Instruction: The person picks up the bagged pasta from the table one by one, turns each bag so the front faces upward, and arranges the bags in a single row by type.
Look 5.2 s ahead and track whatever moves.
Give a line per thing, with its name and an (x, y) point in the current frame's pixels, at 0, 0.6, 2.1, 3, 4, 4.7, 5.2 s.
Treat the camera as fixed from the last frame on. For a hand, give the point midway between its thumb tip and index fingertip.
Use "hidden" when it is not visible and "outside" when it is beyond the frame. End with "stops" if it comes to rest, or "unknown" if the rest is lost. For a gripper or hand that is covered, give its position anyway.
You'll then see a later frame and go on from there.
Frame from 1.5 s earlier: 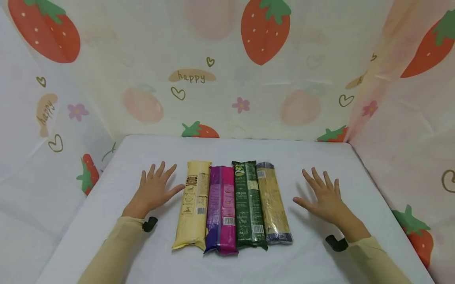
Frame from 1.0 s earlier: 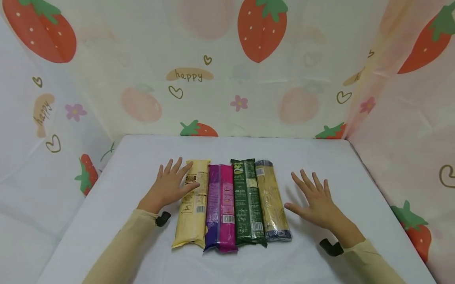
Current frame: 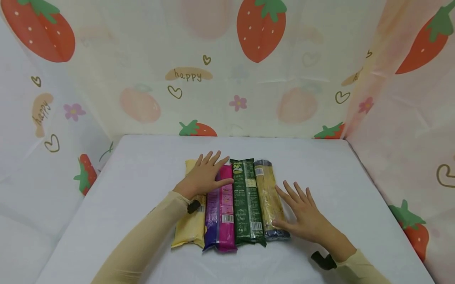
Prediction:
clear spaghetti bag with blue ends: (272, 200) (272, 200) (271, 200) (272, 202) (263, 196) (257, 187) (254, 186)
left hand: (228, 167) (246, 167) (260, 167) (258, 167) (241, 157) (237, 154) (233, 152)
right hand: (267, 200) (265, 206) (264, 213) (267, 215) (264, 210) (261, 198) (262, 197)

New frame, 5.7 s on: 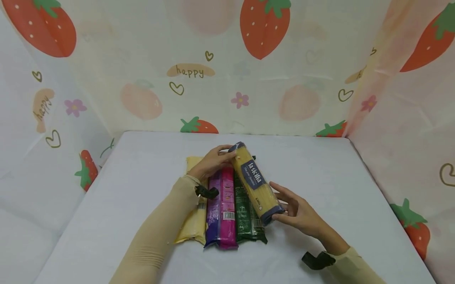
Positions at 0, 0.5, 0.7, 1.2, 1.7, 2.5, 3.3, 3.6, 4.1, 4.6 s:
clear spaghetti bag with blue ends: (256, 182) (255, 185) (256, 186) (264, 181) (274, 177) (279, 172) (282, 169) stops
left hand: (231, 149) (233, 152) (235, 152) (247, 147) (259, 152) (267, 152) (272, 153) (264, 153) (248, 154) (243, 162)
right hand: (265, 196) (263, 200) (262, 203) (269, 200) (275, 194) (280, 185) (284, 182) (284, 184) (278, 185) (261, 197)

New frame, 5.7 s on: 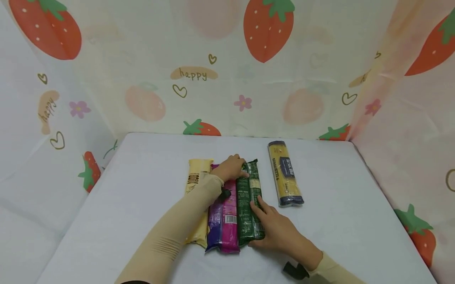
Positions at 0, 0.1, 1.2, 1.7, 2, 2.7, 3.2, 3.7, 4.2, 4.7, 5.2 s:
green pasta bag with red label: (250, 203) (250, 203) (255, 197) (254, 190) (254, 186) (255, 183) (255, 182) (254, 181) (254, 181) (255, 182) (255, 178)
left hand: (244, 167) (244, 167) (247, 158) (238, 148) (238, 154) (238, 153) (237, 151) (233, 148) (236, 148) (243, 151) (246, 151)
right hand: (245, 217) (245, 217) (253, 210) (253, 206) (254, 202) (258, 193) (257, 194) (260, 195) (262, 195) (258, 195) (256, 189)

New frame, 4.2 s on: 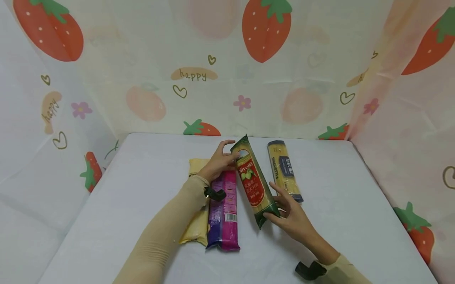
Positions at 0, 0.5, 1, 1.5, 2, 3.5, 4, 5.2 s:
left hand: (235, 147) (243, 151) (245, 151) (246, 151) (247, 152) (225, 165) (224, 168) (223, 170)
right hand: (262, 194) (257, 194) (255, 188) (254, 185) (256, 188) (233, 204) (221, 218) (215, 224)

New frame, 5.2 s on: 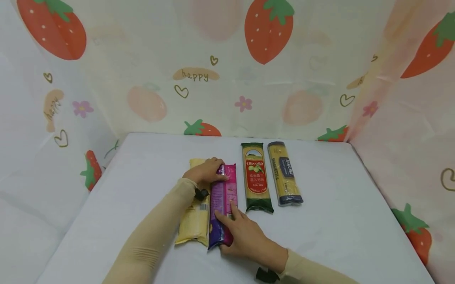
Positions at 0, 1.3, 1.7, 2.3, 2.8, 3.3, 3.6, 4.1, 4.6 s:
purple and pink pasta bag: (223, 205) (230, 193) (235, 190) (236, 187) (236, 186) (236, 186) (234, 185) (230, 183) (226, 180)
left hand: (224, 170) (217, 156) (220, 157) (218, 153) (217, 153) (216, 152) (218, 150) (221, 147) (222, 146)
right hand: (216, 224) (231, 207) (238, 198) (240, 194) (242, 195) (245, 197) (242, 198) (235, 198) (229, 193)

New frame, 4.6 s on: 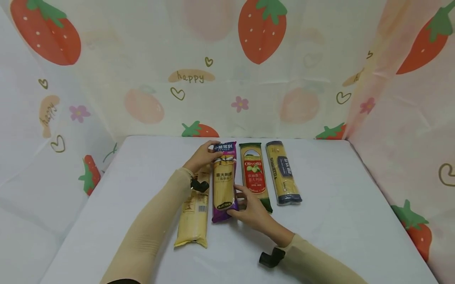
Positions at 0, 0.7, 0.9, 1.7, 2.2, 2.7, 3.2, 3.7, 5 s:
left hand: (219, 147) (218, 146) (217, 147) (217, 149) (203, 152) (200, 163) (200, 165) (200, 165) (198, 156)
right hand: (228, 194) (225, 189) (224, 189) (228, 191) (220, 196) (201, 211) (193, 219) (192, 218) (196, 212)

